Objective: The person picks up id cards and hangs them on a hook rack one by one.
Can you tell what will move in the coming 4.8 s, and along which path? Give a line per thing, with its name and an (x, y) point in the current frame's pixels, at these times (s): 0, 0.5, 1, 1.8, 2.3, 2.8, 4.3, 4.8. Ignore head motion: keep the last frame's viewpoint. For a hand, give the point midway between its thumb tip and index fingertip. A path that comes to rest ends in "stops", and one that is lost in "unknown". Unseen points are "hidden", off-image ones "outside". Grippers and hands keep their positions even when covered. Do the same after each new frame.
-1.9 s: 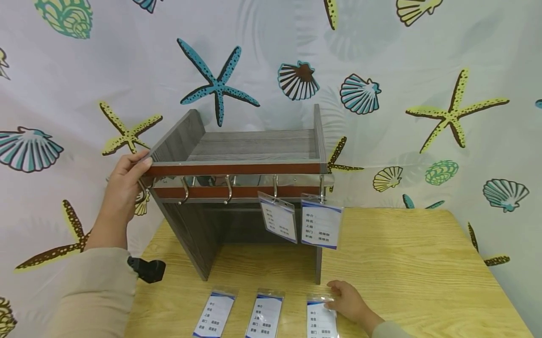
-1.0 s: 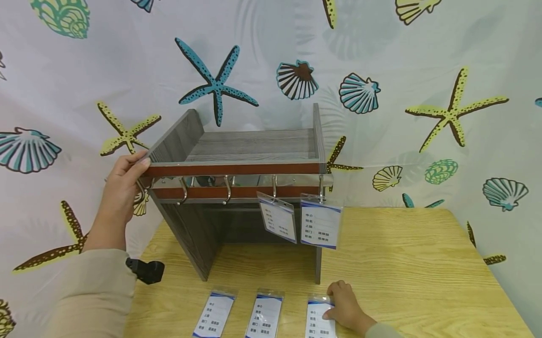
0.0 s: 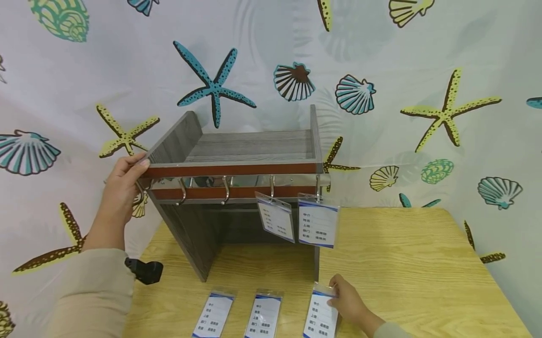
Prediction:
white and blue ID card in clear sleeve: (322, 314) (319, 309) (317, 307) (304, 303) (293, 298) (284, 288) (254, 257) (243, 246)
right hand: (309, 281) (305, 273) (301, 269) (289, 265) (280, 259) (271, 250) (245, 222) (234, 212)

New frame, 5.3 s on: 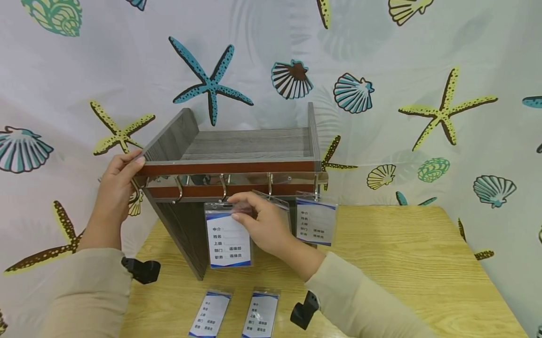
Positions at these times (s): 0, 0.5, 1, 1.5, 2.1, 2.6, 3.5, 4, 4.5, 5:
white and blue ID card in clear sleeve: (228, 236) (222, 232) (220, 235) (223, 232) (226, 221) stops
right hand: (221, 203) (217, 197) (214, 197) (215, 198) (215, 198) (218, 206) (237, 241) (246, 256) (253, 270) (255, 278)

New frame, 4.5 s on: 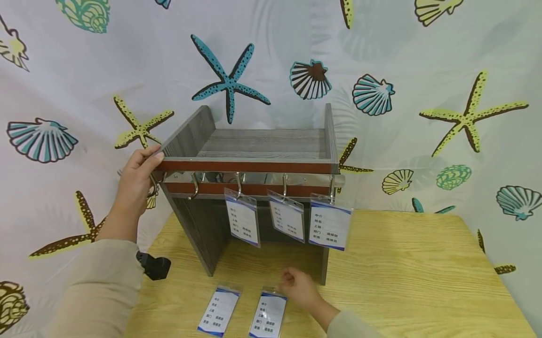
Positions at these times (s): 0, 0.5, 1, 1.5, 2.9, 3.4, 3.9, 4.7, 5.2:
white and blue ID card in clear sleeve: (268, 315) (268, 315) (268, 314) (268, 315) (270, 319) (268, 316) (267, 317) (252, 307) (242, 296)
right hand: (263, 268) (264, 277) (264, 284) (264, 290) (268, 294) (261, 289) (257, 283) (242, 268) (232, 259)

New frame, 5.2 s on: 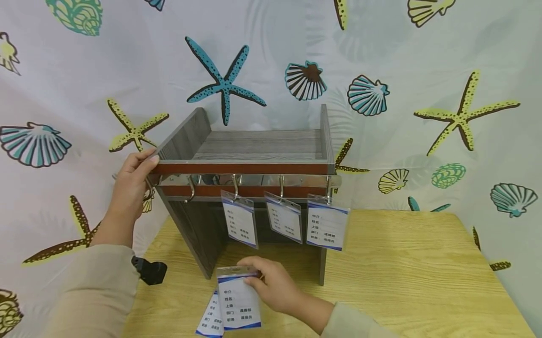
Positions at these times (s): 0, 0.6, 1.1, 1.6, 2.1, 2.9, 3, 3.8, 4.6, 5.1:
white and blue ID card in clear sleeve: (240, 299) (230, 277) (223, 261) (217, 250) (205, 236) (194, 230) (194, 230) (187, 233) (182, 235) (180, 236)
right hand: (229, 262) (224, 243) (218, 228) (211, 218) (198, 206) (185, 197) stops

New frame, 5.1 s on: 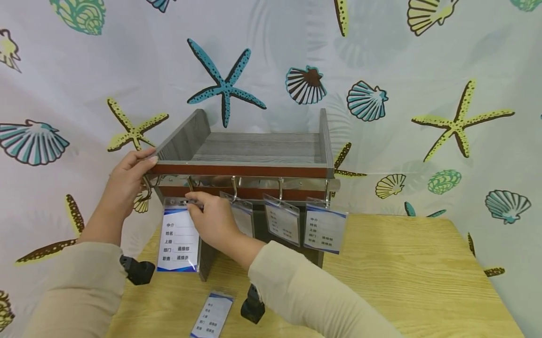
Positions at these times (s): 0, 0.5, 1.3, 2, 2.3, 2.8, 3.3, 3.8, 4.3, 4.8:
white and blue ID card in clear sleeve: (180, 237) (184, 234) (193, 228) (191, 219) (190, 213) (192, 207) (201, 214) stops
left hand: (154, 153) (154, 153) (155, 153) (154, 153) (153, 153) (153, 153) (149, 155) (137, 171) (134, 192) (154, 218)
right hand: (182, 197) (181, 197) (185, 196) (186, 196) (185, 197) (182, 197) (180, 196) (200, 188) (250, 175) (297, 163)

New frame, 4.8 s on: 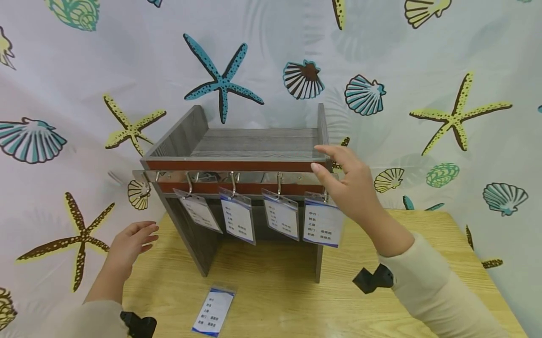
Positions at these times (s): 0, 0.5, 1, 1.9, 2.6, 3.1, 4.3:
white and blue ID card in clear sleeve: (214, 311) (214, 311) (214, 311) (215, 311) (219, 310) (216, 310) (207, 297)
left hand: (153, 216) (169, 237) (188, 259) (202, 282) (210, 289) (209, 286) (195, 265)

